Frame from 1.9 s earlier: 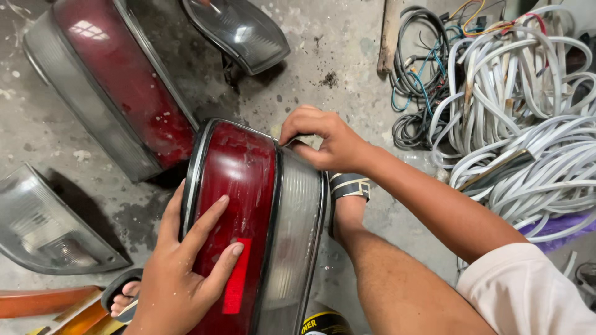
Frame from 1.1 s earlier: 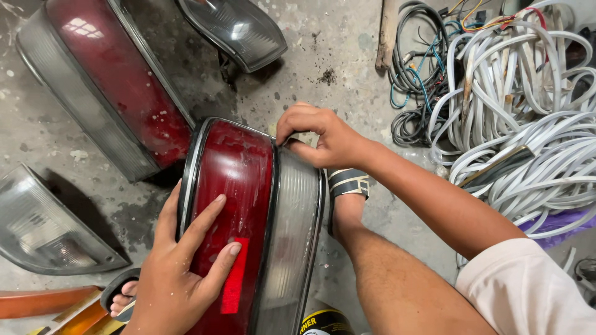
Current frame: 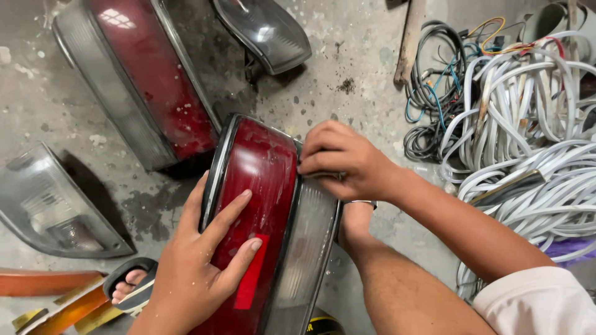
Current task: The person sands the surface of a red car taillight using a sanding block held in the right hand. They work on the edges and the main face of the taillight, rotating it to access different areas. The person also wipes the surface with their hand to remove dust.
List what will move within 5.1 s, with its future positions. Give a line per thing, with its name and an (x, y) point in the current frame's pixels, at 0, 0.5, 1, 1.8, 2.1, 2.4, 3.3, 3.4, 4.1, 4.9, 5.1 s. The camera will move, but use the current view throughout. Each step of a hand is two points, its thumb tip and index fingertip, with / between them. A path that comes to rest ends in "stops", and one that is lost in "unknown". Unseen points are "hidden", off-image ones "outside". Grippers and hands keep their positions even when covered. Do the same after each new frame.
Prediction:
red and clear car taillight: (265, 234) (264, 236) (264, 236) (263, 236) (263, 236) (263, 235) (259, 238) (258, 238) (257, 240) (250, 245) (250, 245)
dark folded sandpaper pad: (323, 174) (323, 168) (324, 173) (325, 178) (323, 173) (350, 138) (315, 177) (313, 187) (316, 177) (311, 185) (310, 190)
right hand: (307, 173)/(300, 171) (311, 159)/(303, 164) (313, 169)/(304, 168) (311, 177)/(303, 173) (313, 184)/(303, 181) (337, 134)/(332, 139) (301, 170)/(294, 174) (298, 185)/(290, 179) (301, 171)/(293, 176) (294, 188)/(289, 183) (294, 196)/(289, 188)

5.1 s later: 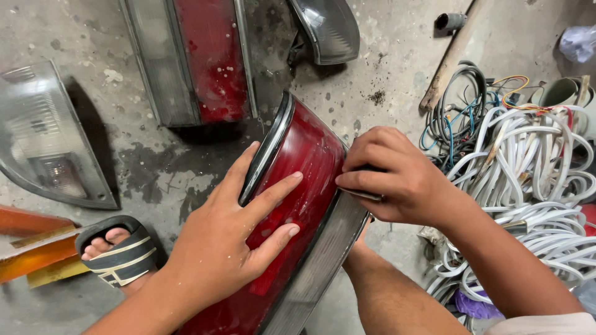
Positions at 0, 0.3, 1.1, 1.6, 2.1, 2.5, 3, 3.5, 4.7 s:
right hand: (345, 191)/(337, 182) (345, 179)/(340, 174) (344, 191)/(337, 183) (347, 190)/(338, 180) (348, 188)/(340, 180) (347, 207)/(336, 195) (349, 196)/(340, 186) (352, 202)/(338, 195) (351, 187)/(338, 179)

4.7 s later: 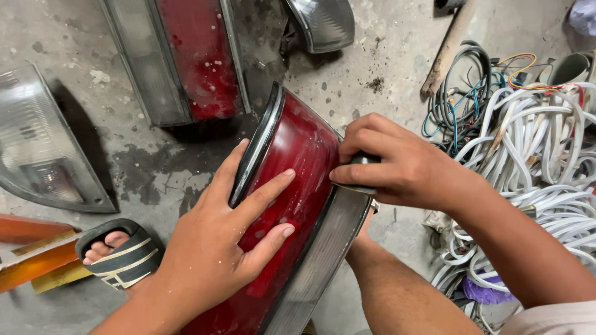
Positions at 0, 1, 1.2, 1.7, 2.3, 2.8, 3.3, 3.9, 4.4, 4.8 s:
red and clear car taillight: (281, 226) (280, 227) (280, 227) (279, 227) (282, 224) (286, 223) (293, 214) (298, 212) (293, 213) (287, 209)
dark folded sandpaper pad: (360, 172) (363, 180) (365, 172) (357, 177) (360, 174) (370, 127) (370, 157) (361, 133) (358, 128) (355, 129)
left hand: (287, 228)/(293, 173) (286, 228)/(292, 173) (286, 228)/(291, 174) (287, 229)/(292, 173) (287, 227)/(293, 174) (285, 227)/(290, 174) (278, 228)/(283, 175) (275, 219)/(281, 168) (270, 220)/(276, 169) (263, 220)/(266, 166)
right hand: (346, 182)/(332, 174) (351, 191)/(334, 182) (353, 183)/(336, 173) (348, 197)/(329, 185) (348, 195)/(331, 183) (353, 136)/(342, 138) (353, 154)/(342, 157) (348, 135)/(338, 136) (347, 129)/(337, 129) (342, 129)/(334, 129)

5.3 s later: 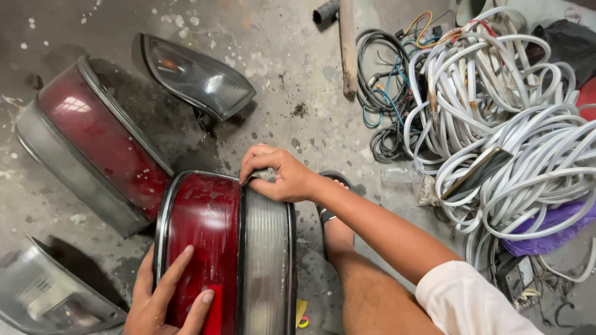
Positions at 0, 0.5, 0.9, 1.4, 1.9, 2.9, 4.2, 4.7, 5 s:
red and clear car taillight: (225, 266) (227, 266) (227, 266) (228, 268) (225, 271) (224, 280) (205, 300) (200, 304) (199, 306)
dark folded sandpaper pad: (263, 176) (263, 174) (261, 171) (262, 173) (262, 174) (256, 194) (255, 236) (252, 247) (253, 242)
left hand: (208, 292)/(188, 250) (210, 292)/(190, 249) (209, 293)/(190, 250) (211, 292)/(192, 248) (213, 292)/(194, 248) (217, 292)/(201, 249) stops
right hand: (253, 180)/(242, 186) (255, 178)/(243, 185) (253, 176)/(241, 181) (254, 177)/(243, 185) (253, 178)/(243, 184) (255, 195)/(242, 209) (245, 250)/(242, 247) (244, 263)/(238, 255) (241, 253)/(238, 248)

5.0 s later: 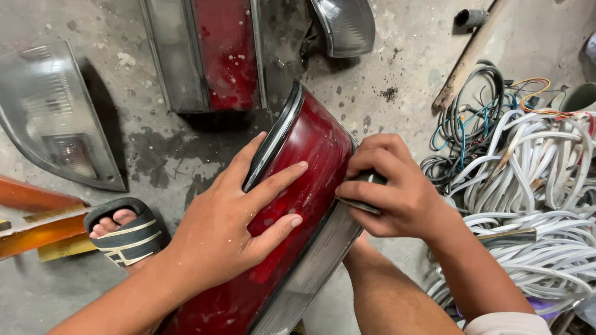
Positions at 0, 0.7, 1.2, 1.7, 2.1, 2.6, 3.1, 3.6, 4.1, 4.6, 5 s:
red and clear car taillight: (281, 223) (281, 223) (281, 222) (280, 222) (281, 221) (298, 216) (304, 206) (304, 206) (303, 218) (314, 227) (310, 231)
dark folded sandpaper pad: (363, 193) (341, 226) (342, 219) (350, 207) (352, 206) (368, 191) (337, 243) (316, 221) (296, 200) (320, 207) (324, 207)
left hand: (296, 219)/(305, 166) (296, 219)/(304, 167) (297, 220)/(304, 166) (296, 219)/(305, 165) (297, 219)/(304, 166) (306, 213)/(303, 177) (320, 222)/(318, 230) (348, 267)/(333, 207) (322, 212)/(316, 207) (323, 213)/(334, 195) (324, 213)/(337, 165)
right hand: (344, 196)/(339, 190) (321, 236)/(323, 228) (329, 238)/(323, 221) (330, 223)/(332, 208) (337, 234)/(330, 214) (345, 198)/(347, 183) (327, 234)/(329, 233) (339, 213)/(314, 201) (376, 142)/(356, 142) (353, 197)/(344, 179) (344, 200)/(345, 193)

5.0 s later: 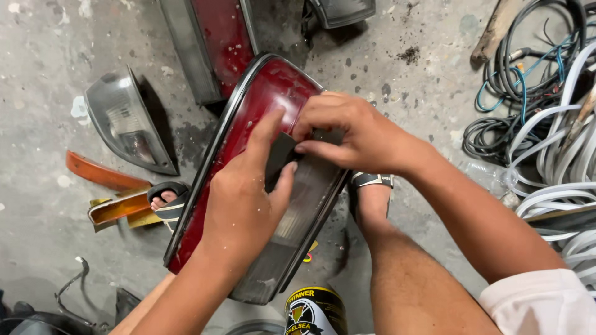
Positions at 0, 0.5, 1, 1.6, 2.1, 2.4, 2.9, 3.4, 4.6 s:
red and clear car taillight: (264, 179) (257, 182) (254, 184) (256, 184) (256, 188) (256, 186) (251, 188) (257, 187) (248, 184)
dark folded sandpaper pad: (279, 158) (273, 175) (261, 203) (269, 196) (243, 237) (258, 200) (256, 188) (264, 183) (252, 189)
left hand: (289, 167)/(277, 114) (281, 177)/(259, 138) (269, 200)/(249, 174) (272, 194)/(258, 161) (253, 233)/(229, 206) (264, 200)/(244, 167) (268, 191)/(257, 162) (271, 180)/(265, 155) (256, 195)/(250, 178)
right hand: (294, 149)/(298, 143) (288, 163)/(289, 159) (273, 185)/(276, 182) (282, 176)/(286, 172) (248, 213)/(256, 209) (270, 183)/(273, 177) (282, 173)/(282, 173) (292, 117)/(290, 119) (284, 122)/(275, 88)

